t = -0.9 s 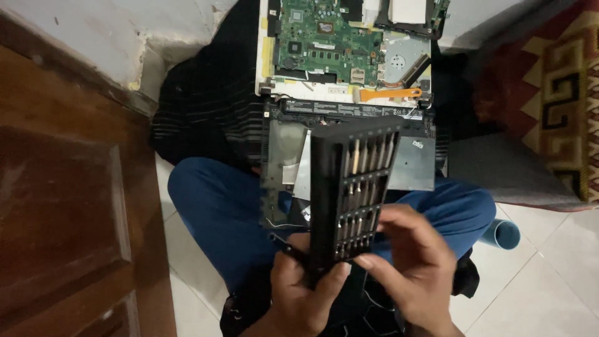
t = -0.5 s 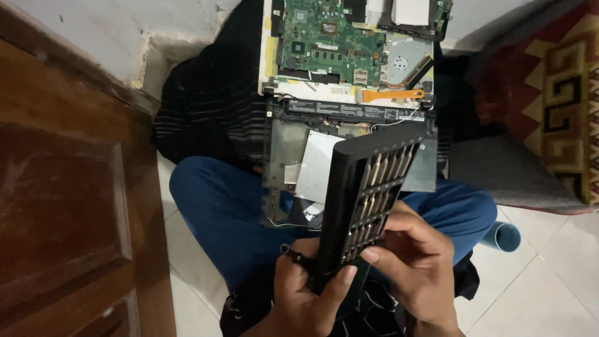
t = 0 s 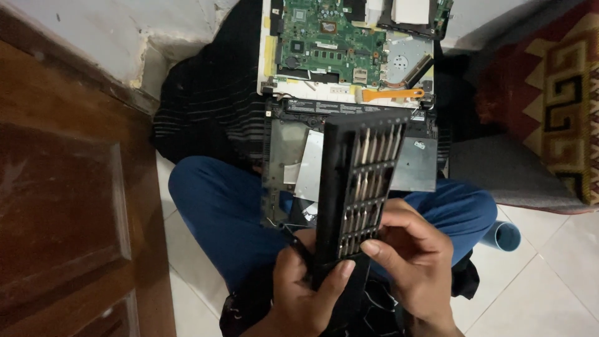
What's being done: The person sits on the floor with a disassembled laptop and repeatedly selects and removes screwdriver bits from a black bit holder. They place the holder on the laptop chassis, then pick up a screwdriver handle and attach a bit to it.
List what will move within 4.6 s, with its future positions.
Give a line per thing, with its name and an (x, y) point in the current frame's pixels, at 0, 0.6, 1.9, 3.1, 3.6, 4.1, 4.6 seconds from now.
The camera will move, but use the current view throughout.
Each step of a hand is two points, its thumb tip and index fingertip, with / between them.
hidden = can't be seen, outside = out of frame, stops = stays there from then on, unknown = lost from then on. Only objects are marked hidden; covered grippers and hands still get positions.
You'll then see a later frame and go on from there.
black screwdriver handle: (299, 246) (299, 258) (309, 289) (316, 283) (304, 272) (300, 248) (307, 259)
left hand: (348, 266)/(340, 239) (353, 266)/(344, 245) (348, 264)/(330, 242) (340, 253)/(329, 231) (347, 262)/(327, 242) (349, 264)/(340, 232) (349, 263)/(340, 236)
right hand: (365, 243)/(368, 220) (382, 247)/(391, 239) (365, 237)/(370, 233) (352, 223)/(359, 227) (373, 230)/(373, 223) (372, 228)/(371, 215) (367, 227)/(377, 228)

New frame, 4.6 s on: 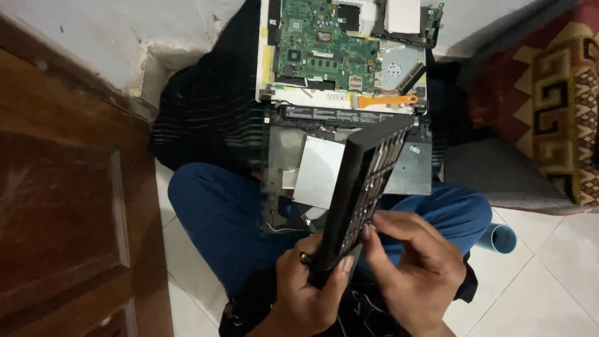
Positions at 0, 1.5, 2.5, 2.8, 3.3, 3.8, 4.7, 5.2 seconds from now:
black screwdriver bit case: (358, 204) (320, 213) (308, 220) (307, 219) (309, 221) (351, 241) (261, 191) (300, 38)
black screwdriver handle: (307, 259) (279, 220) (263, 230) (262, 230) (265, 231) (308, 240) (223, 180) outside
small metal screwdriver bit: (368, 225) (367, 230) (466, 275) (457, 272) (446, 272) (391, 191) (359, 225) hidden
left hand: (348, 263)/(339, 236) (326, 240)/(320, 228) (313, 254)/(305, 222) (312, 251)/(307, 227) (312, 254)/(300, 215) (341, 271)/(339, 242) (266, 187)/(241, 174) (304, 42)/(288, 23)
right hand: (366, 227)/(375, 228) (377, 227)/(377, 227) (447, 274)/(477, 271) (436, 272)/(470, 274) (428, 270)/(454, 278) (394, 198)/(401, 201) (359, 230)/(363, 229) (380, 224)/(385, 222)

